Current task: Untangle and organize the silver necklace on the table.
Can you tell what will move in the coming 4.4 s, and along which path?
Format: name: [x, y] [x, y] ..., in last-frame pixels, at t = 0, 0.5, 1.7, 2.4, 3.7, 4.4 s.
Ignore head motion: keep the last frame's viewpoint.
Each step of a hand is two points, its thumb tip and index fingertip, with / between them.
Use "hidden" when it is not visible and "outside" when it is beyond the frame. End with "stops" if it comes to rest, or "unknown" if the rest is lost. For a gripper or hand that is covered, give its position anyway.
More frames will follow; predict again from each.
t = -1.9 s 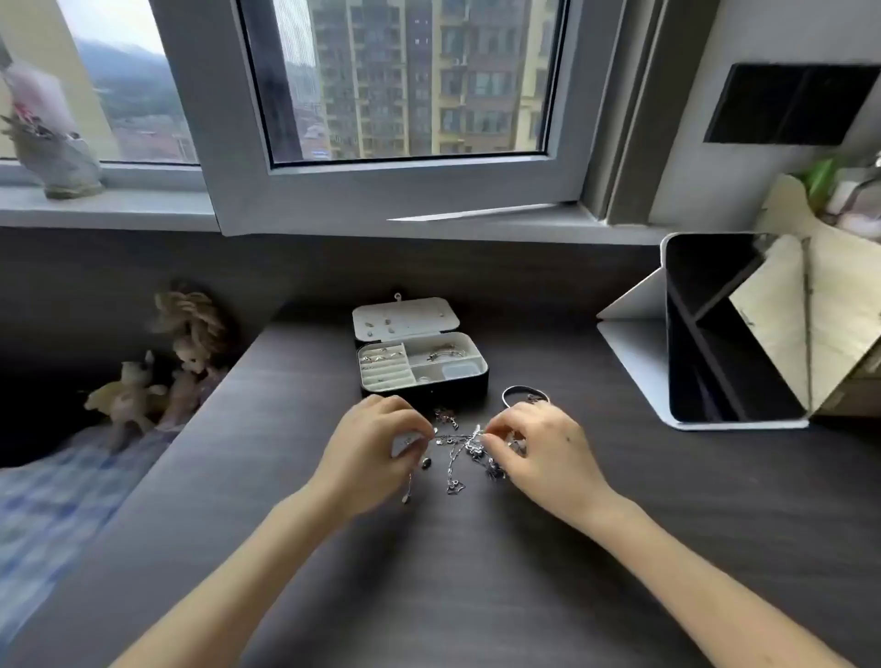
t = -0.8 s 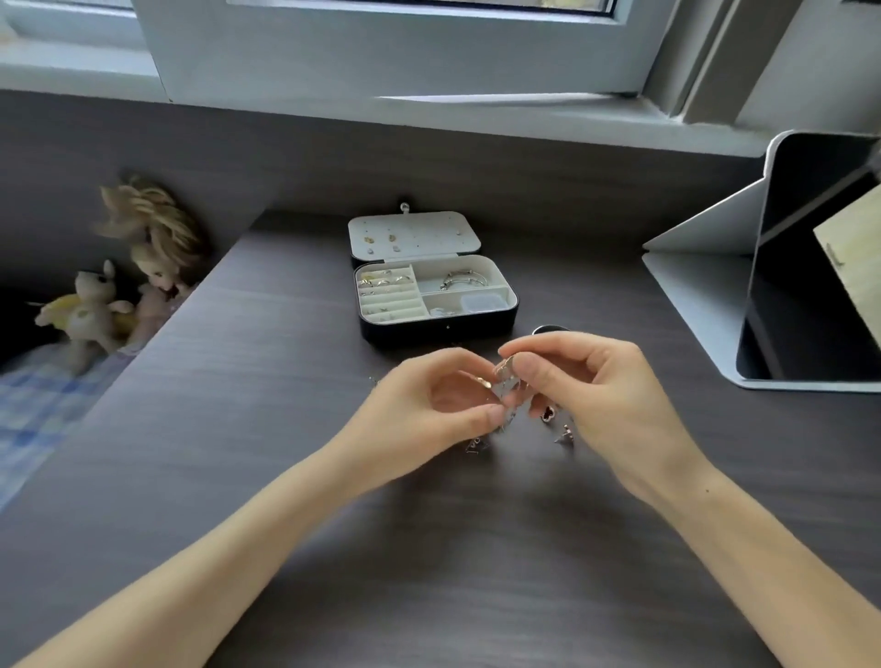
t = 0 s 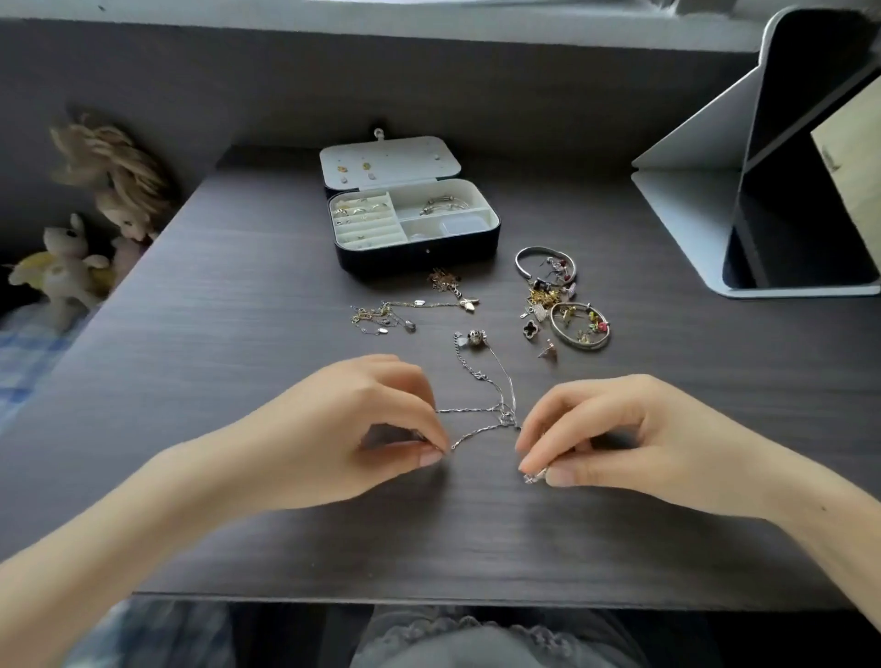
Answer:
silver link necklace with clear pendant: [489, 426] [465, 438] [475, 429] [484, 415] [478, 405] [473, 399]
thin silver necklace with round bead: [493, 375] [493, 375] [482, 382] [515, 406] [456, 391] [460, 381]
left hand: [445, 450]/[448, 458] [370, 435]/[371, 446] [451, 401]/[448, 394] [449, 422]/[466, 355] [455, 399]/[466, 389] [467, 391]/[462, 402]
right hand: [538, 480]/[518, 473] [579, 487]/[565, 491] [494, 295]/[503, 294] [574, 396]/[577, 397] [484, 403]/[493, 411] [480, 393]/[490, 391]

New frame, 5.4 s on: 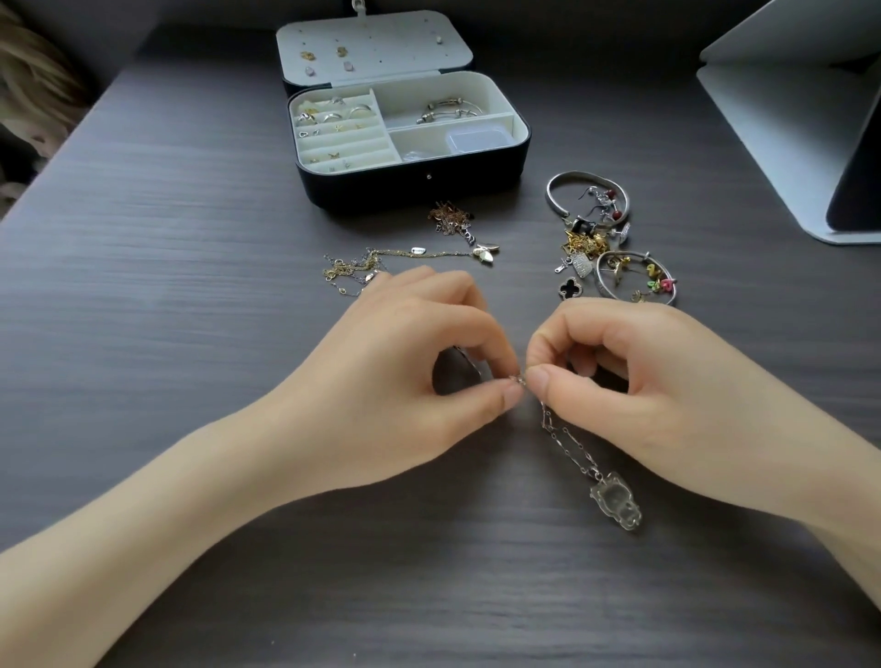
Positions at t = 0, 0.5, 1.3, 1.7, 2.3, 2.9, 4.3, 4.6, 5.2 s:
silver link necklace with clear pendant: [551, 420] [554, 407] [542, 419] [548, 416] [558, 404] [543, 422] [541, 416] [552, 415] [580, 412]
thin silver necklace with round bead: [520, 380] [514, 378] [520, 381] [520, 386] [517, 369] [512, 401] [518, 408] [518, 396] [538, 407]
left hand: [535, 389]/[522, 390] [520, 371]/[519, 395] [527, 372]/[524, 396] [521, 383]/[506, 403] [552, 395]/[522, 399] [494, 344]/[498, 362] [491, 373]/[492, 376] [482, 369]/[493, 364] [451, 369]/[475, 346]
right hand: [526, 384]/[531, 397] [522, 355]/[544, 389] [526, 356]/[499, 376] [524, 358]/[529, 393] [520, 337]/[537, 376] [506, 377]/[523, 424] [515, 344]/[480, 348] [485, 360]/[498, 383] [644, 282]/[602, 298]

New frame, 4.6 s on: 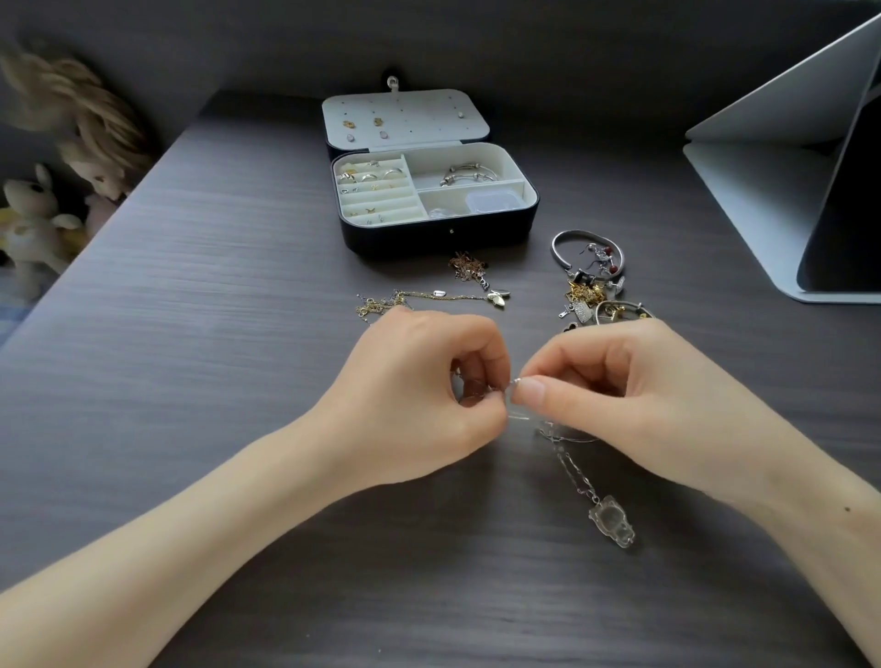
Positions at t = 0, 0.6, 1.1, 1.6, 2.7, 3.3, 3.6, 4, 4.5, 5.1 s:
silver link necklace with clear pendant: [556, 441] [581, 438] [571, 396] [527, 413] [493, 424] [495, 363] [514, 347] [455, 320] [511, 348] [467, 327]
thin silver necklace with round bead: [530, 420] [545, 431] [533, 407] [506, 423] [465, 434] [472, 423] [472, 423] [472, 423] [472, 423] [484, 382]
left hand: [495, 398]/[506, 395] [468, 398]/[489, 379] [455, 394]/[472, 381] [392, 382]/[416, 393] [432, 411]/[427, 409] [473, 317]/[463, 326] [527, 302]/[528, 309] [540, 283]/[559, 294] [546, 308]/[552, 313] [407, 322]/[421, 329]
right hand: [500, 390]/[510, 410] [632, 331]/[599, 342] [658, 294]/[619, 296] [551, 333]/[499, 313] [545, 443]/[556, 418] [571, 394]/[554, 380] [547, 409]/[523, 381] [504, 363]/[474, 342] [541, 327]/[498, 320] [515, 312]/[518, 319]

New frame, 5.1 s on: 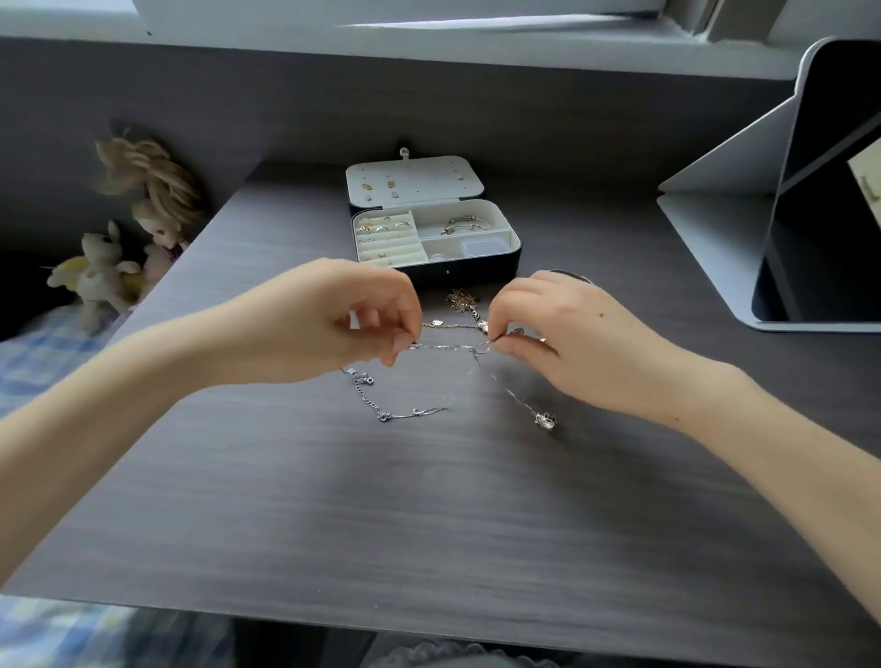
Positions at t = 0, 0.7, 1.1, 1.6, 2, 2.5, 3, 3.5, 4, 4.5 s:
silver link necklace with clear pendant: [454, 347] [494, 302] [551, 211] [546, 300] [486, 430] [466, 519] [443, 468] [460, 347] [441, 364] [429, 350]
thin silver necklace with round bead: [461, 386] [464, 371] [558, 308] [531, 394] [500, 461] [480, 466] [480, 466] [474, 413] [474, 411] [491, 443]
left hand: [406, 342]/[416, 347] [465, 292]/[455, 313] [518, 174]/[511, 188] [510, 297]/[504, 301] [455, 415]/[451, 410] [437, 506]/[433, 513] [424, 433]/[419, 442] [421, 348]/[415, 361] [416, 339]/[407, 351] [418, 335]/[409, 345]
right hand: [495, 336]/[499, 342] [550, 285]/[539, 294] [616, 194]/[601, 216] [632, 304]/[615, 313] [549, 455]/[546, 454] [521, 561]/[517, 547] [510, 532]/[516, 511] [511, 353]/[520, 342] [481, 363]/[486, 356] [425, 373]/[450, 376]

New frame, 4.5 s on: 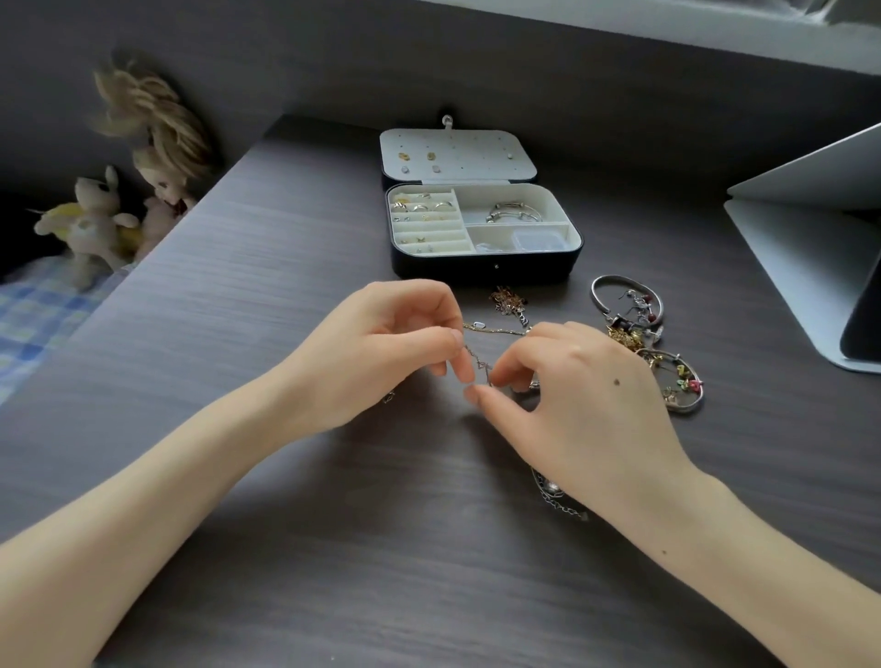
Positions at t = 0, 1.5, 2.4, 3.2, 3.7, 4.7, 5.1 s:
silver link necklace with clear pendant: [479, 362] [495, 372] [463, 319] [309, 298] [110, 317] [287, 297] [289, 301]
thin silver necklace with round bead: [537, 475] [530, 429] [531, 431] [542, 435] [536, 445] [528, 449] [551, 444]
left hand: [469, 344]/[453, 353] [462, 362]/[470, 383] [444, 334]/[443, 335] [304, 268]/[299, 275] [170, 258]/[153, 255] [342, 257]/[327, 276] [511, 407]/[542, 382]
right hand: [469, 388]/[496, 393] [515, 334]/[522, 362] [512, 357]/[533, 379] [539, 340]/[551, 375] [542, 351]/[558, 386] [520, 378]/[532, 403] [555, 364]/[562, 387]

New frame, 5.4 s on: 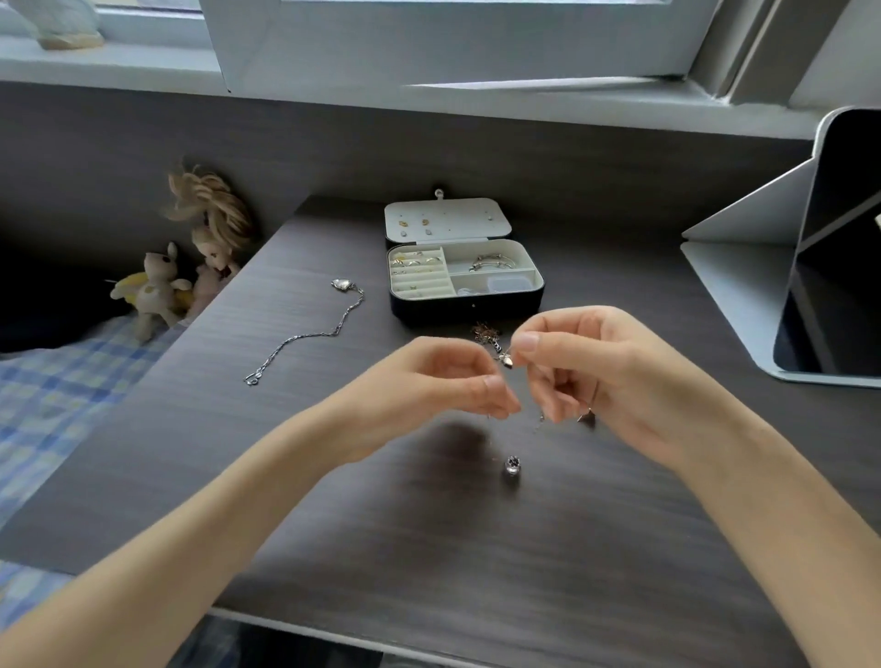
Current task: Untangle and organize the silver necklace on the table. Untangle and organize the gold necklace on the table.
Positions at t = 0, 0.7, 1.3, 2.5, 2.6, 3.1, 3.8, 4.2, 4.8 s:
thin silver necklace with round bead: [512, 434] [373, 358] [309, 374] [258, 383] stops
gold necklace with charms: [504, 359] [504, 359] [504, 359] [426, 352] [420, 355] [416, 426] [451, 422] [438, 416] [459, 451]
left hand: [506, 388]/[505, 401] [327, 342]/[309, 355] [284, 324]/[284, 329] [428, 362]/[425, 358] [430, 373]/[427, 358] [415, 442]/[400, 436] [446, 421]/[435, 409] [422, 424]/[422, 402] [438, 467]/[462, 418]
right hand: [512, 348]/[516, 376] [434, 384]/[447, 406] [319, 415]/[328, 412] [473, 353]/[476, 340] [442, 369]/[452, 355] [464, 465]/[479, 471] [486, 372]/[496, 360] [515, 413]/[543, 422] [519, 445]/[540, 452]

